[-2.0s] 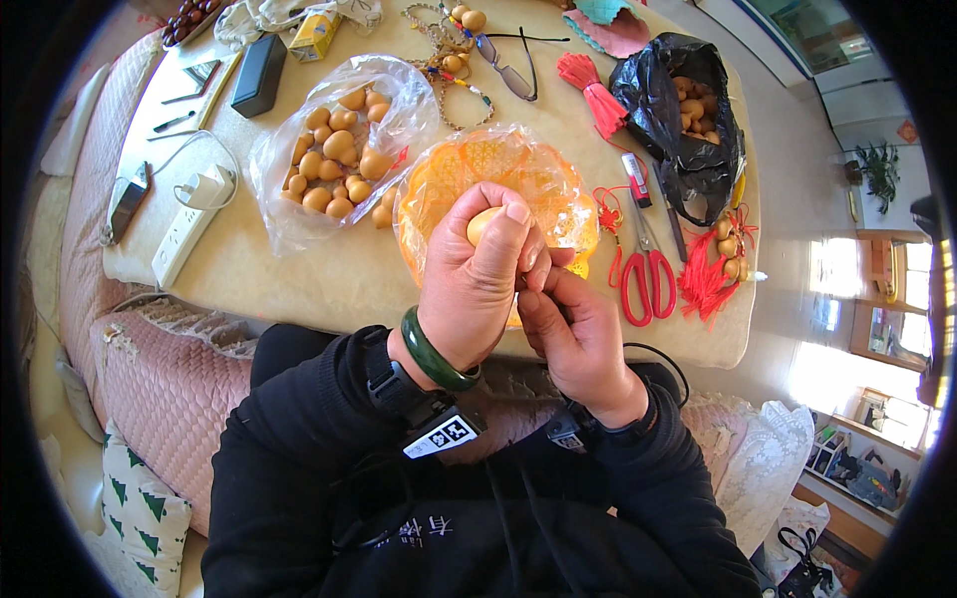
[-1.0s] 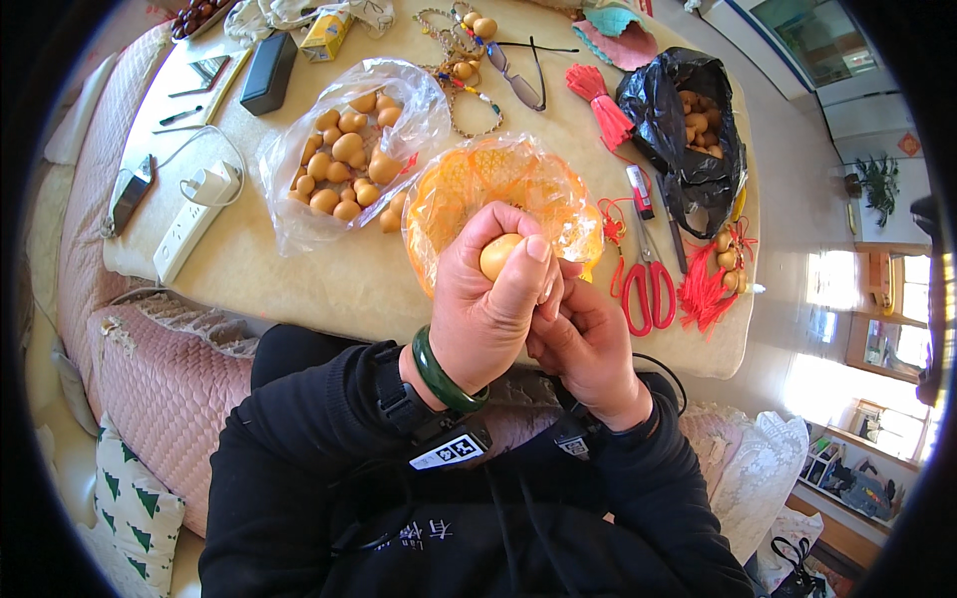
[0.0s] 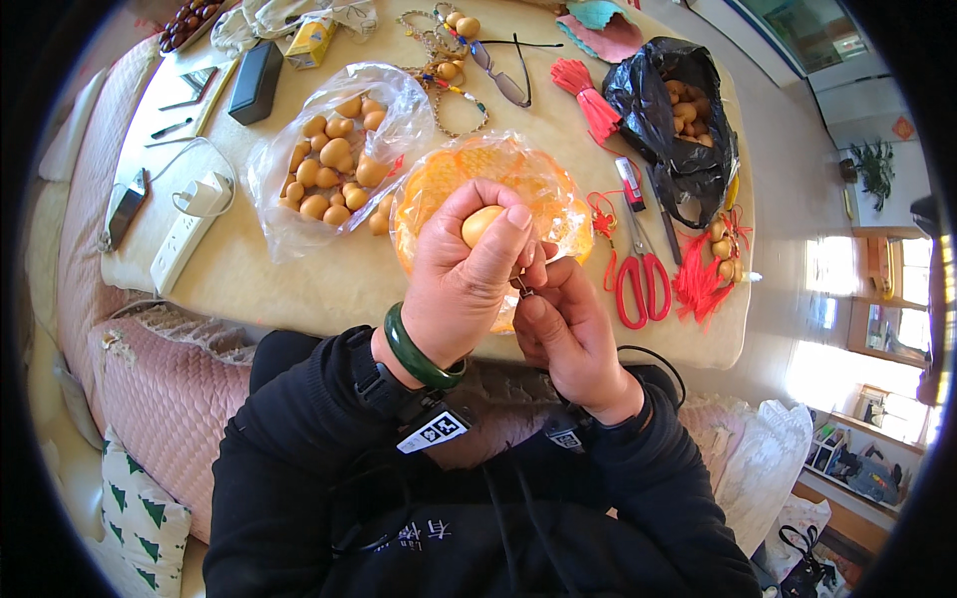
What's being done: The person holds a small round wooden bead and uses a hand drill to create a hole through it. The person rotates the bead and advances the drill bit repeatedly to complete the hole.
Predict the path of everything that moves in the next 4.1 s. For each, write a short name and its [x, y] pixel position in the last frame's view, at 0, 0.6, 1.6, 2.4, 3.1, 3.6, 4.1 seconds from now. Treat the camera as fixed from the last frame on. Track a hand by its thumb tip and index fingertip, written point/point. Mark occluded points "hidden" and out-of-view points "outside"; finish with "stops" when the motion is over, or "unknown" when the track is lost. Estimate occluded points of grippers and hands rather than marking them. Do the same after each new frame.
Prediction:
small tan wooden gourd bead: [484, 227] [484, 235] [493, 248] [492, 251] [489, 245] [495, 253] [478, 241]
left hand: [522, 209]/[524, 216] [522, 216]/[518, 224] [533, 228]/[530, 247] [538, 241]/[531, 251] [536, 231]/[525, 226] [540, 242]/[529, 241] [516, 214]/[510, 216]
right hand: [530, 302]/[529, 292] [524, 308]/[523, 295] [530, 318]/[537, 302] [527, 316]/[532, 305] [522, 315]/[528, 296] [542, 315]/[527, 305] [531, 315]/[518, 311]

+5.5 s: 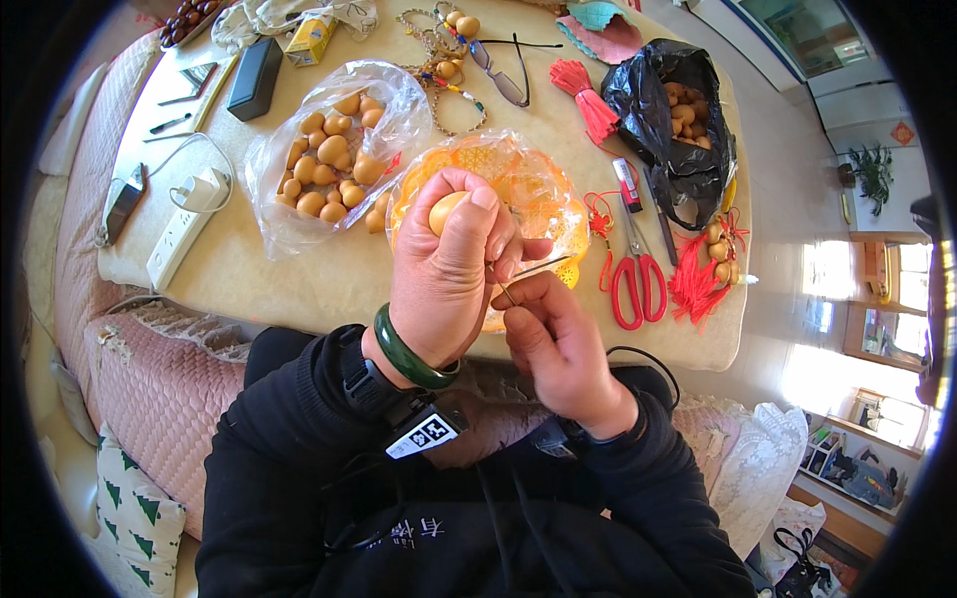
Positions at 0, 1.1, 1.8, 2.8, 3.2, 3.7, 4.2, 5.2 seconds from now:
small tan wooden gourd bead: [452, 214] [445, 202] [429, 176] [494, 191] [473, 181] [466, 184] [475, 195] [472, 212]
black-handled hand drill: [511, 302] [511, 289] [512, 294] [590, 223] [556, 257] [539, 271] [536, 275] [536, 280]
left hand: [488, 181]/[486, 200] [477, 176]/[477, 197] [421, 125]/[423, 145] [516, 202]/[520, 183] [452, 152]/[495, 159] [442, 155]/[487, 163] [458, 162]/[488, 174] [455, 163]/[469, 170]
right hand: [510, 314]/[506, 304] [507, 307]/[497, 303] [524, 289]/[505, 298] [598, 230]/[598, 214] [560, 265]/[547, 221] [538, 281]/[526, 243] [534, 284]/[522, 250] [527, 281]/[514, 254]

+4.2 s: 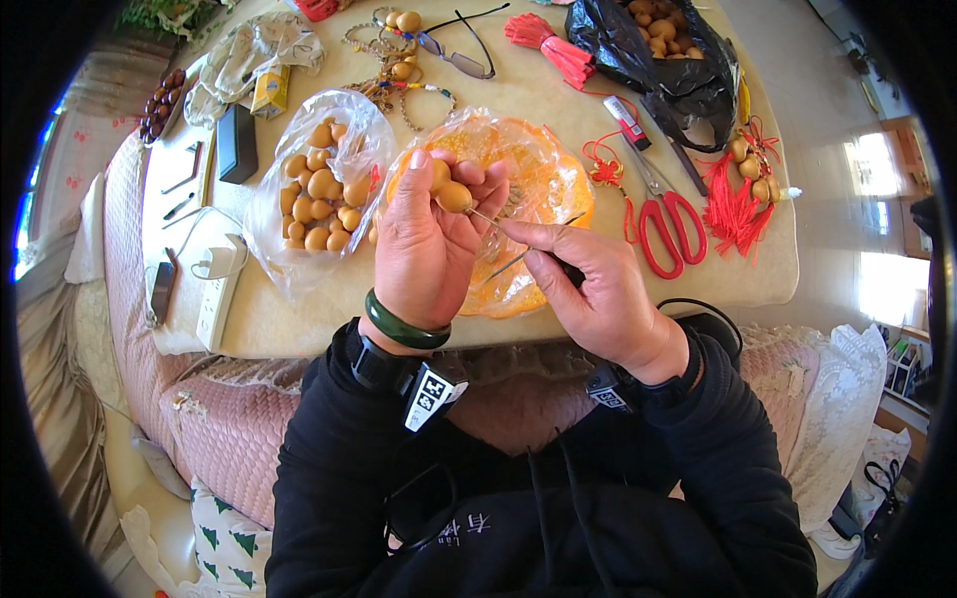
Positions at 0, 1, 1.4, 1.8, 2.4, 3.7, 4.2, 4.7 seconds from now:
small tan wooden gourd bead: [446, 188] [446, 206] [424, 187] [429, 190] [441, 207] [439, 206] [450, 195] [453, 193]
black-handled hand drill: [535, 250] [534, 256] [527, 254] [528, 250] [528, 260] [515, 254] [526, 246] [543, 248]
left hand: [417, 162]/[451, 163] [411, 165]/[429, 167] [395, 158]/[417, 161] [398, 161]/[424, 165] [413, 172]/[435, 175] [412, 167]/[430, 174] [422, 155]/[446, 153] [461, 167]/[467, 174]
right hand: [536, 259]/[514, 228] [524, 259]/[504, 234] [520, 258]/[500, 234] [527, 261]/[507, 238] [517, 268]/[499, 243] [510, 264]/[490, 237] [515, 246]/[491, 216] [534, 256]/[517, 230]

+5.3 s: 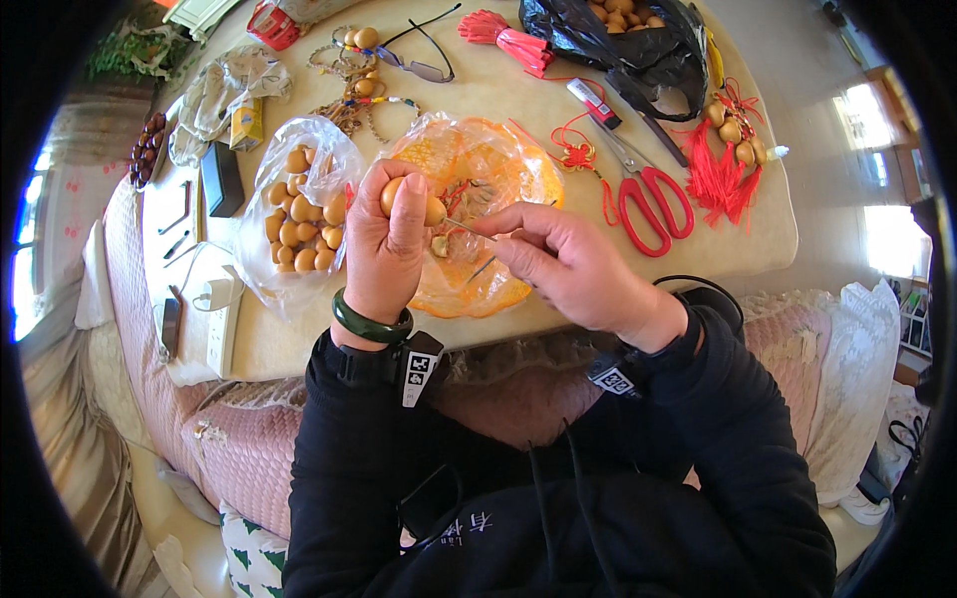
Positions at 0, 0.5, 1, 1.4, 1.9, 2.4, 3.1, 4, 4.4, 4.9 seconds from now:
left hand: [419, 176]/[425, 187] [420, 180]/[425, 189] [418, 175]/[423, 197] [420, 181]/[429, 185] [414, 171]/[432, 190] [419, 170]/[433, 183] [430, 178]/[437, 172] [423, 180]/[432, 172] [427, 177]/[433, 173] [439, 189]/[436, 169]
right hand: [500, 239]/[476, 220] [508, 242]/[476, 236] [499, 256]/[477, 229] [515, 245]/[481, 240] [507, 253]/[483, 228] [502, 251]/[479, 222] [511, 242]/[491, 214] [502, 242]/[493, 222] [512, 238]/[505, 213] [506, 237]/[496, 215]

